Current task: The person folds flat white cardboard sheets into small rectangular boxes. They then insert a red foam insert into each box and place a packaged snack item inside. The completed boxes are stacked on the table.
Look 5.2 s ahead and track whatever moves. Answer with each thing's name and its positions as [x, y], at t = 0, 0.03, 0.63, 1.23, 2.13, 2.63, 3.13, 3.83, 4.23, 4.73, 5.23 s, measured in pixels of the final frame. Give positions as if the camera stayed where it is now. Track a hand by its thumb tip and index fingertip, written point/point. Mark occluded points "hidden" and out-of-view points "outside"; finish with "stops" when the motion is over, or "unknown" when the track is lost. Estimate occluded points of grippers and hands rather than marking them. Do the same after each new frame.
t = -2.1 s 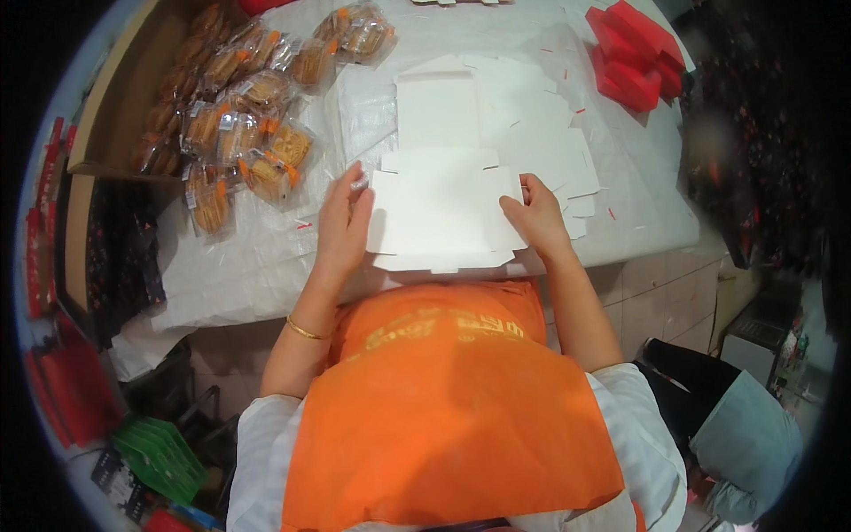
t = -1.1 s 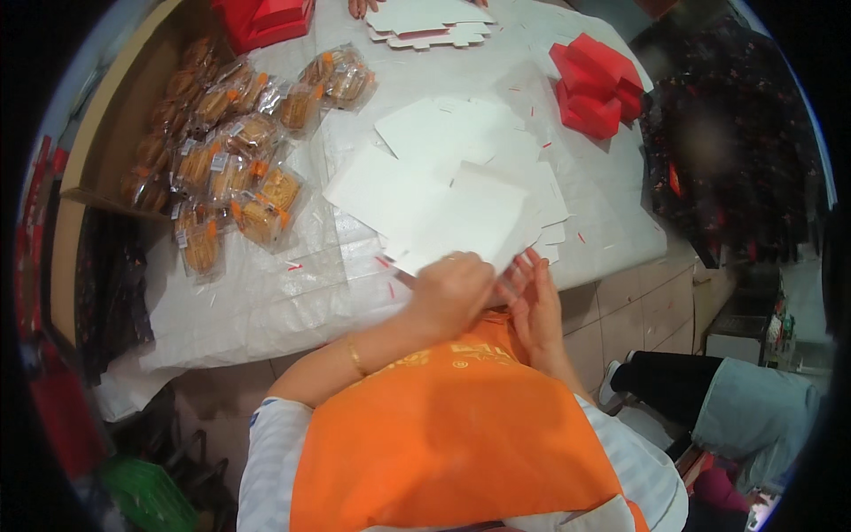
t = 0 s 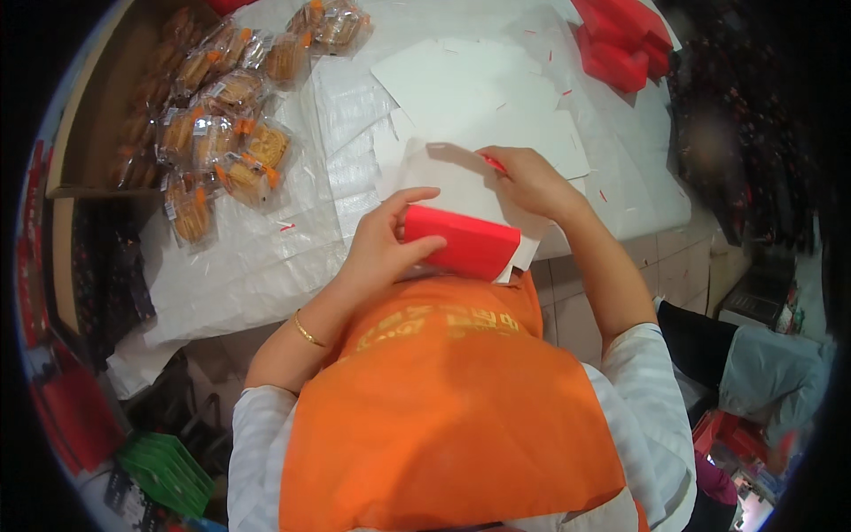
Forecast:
red and white cardboard box: [459, 229] [460, 233] [459, 238] [423, 213] [436, 241] [437, 244] [435, 239] [430, 242] stops
left hand: [439, 246]/[436, 196] [439, 241]/[435, 192] [432, 244]/[440, 205] [390, 186]/[385, 169] [414, 248]/[417, 235] [431, 257]/[434, 245] [415, 237]/[412, 217] [415, 235]/[412, 220] [419, 239]/[413, 223] [414, 235]/[418, 219] [399, 226]/[421, 222]
right hand: [504, 171]/[482, 156] [499, 173]/[478, 159] [469, 195]/[455, 180] [476, 184]/[472, 154] [475, 242]/[470, 234] [476, 228]/[466, 228] [410, 153]/[429, 162] [437, 195]/[427, 182] [444, 206]/[442, 198] [445, 211]/[446, 209] [441, 223]/[445, 217]

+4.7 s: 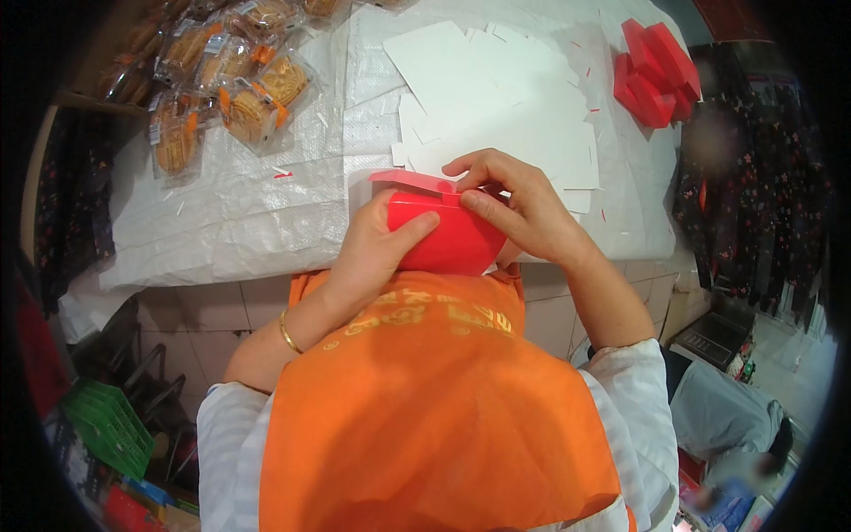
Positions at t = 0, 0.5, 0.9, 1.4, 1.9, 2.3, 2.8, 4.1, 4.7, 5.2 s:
red and white cardboard box: [447, 227] [445, 230] [442, 233] [439, 238] [444, 244] [447, 240] [437, 177] [458, 248] [464, 271] [452, 274]
left hand: [432, 213]/[435, 197] [417, 200]/[438, 200] [413, 201]/[436, 200] [406, 202]/[432, 207] [408, 197]/[433, 204] [424, 193]/[436, 197] [366, 179]/[338, 120] [391, 159]/[401, 159] [406, 189]/[432, 179] [414, 214]/[437, 206]
right hand: [470, 195]/[471, 193] [463, 206]/[467, 201] [468, 210]/[460, 203] [478, 228]/[460, 216] [485, 233]/[453, 215] [482, 233]/[450, 194] [504, 167]/[513, 102] [530, 181]/[520, 161] [537, 207]/[513, 192] [519, 240]/[493, 217]

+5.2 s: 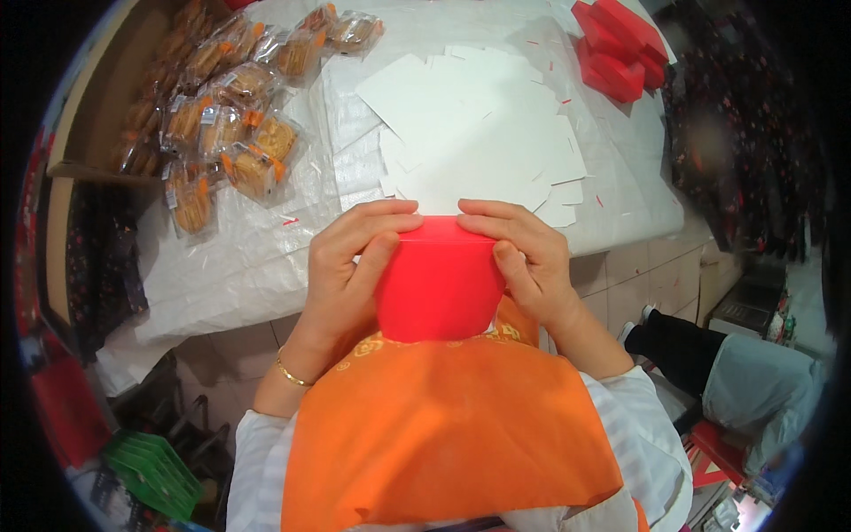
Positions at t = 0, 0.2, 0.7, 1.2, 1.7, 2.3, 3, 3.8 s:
red and white cardboard box: [440, 279] [440, 276] [355, 165] [249, 286] [332, 265] [380, 284] [365, 288] [382, 293]
mooncake in clear wrapper: [251, 173] [251, 173] [251, 173] [251, 167] [234, 179] [317, 223] [353, 259] [353, 279]
left hand: [395, 232]/[416, 222] [389, 219]/[410, 196] [339, 231]/[325, 197] [232, 309]/[211, 295] [309, 274]/[280, 244] [358, 282]/[311, 228] [344, 292]/[311, 251] [292, 288]/[332, 273]
right hand: [496, 236]/[469, 221] [492, 231]/[468, 216] [414, 186]/[421, 143] [251, 182]/[258, 143] [287, 173]/[240, 94] [341, 233]/[309, 187] [384, 206]/[374, 196] [452, 241]/[443, 246]

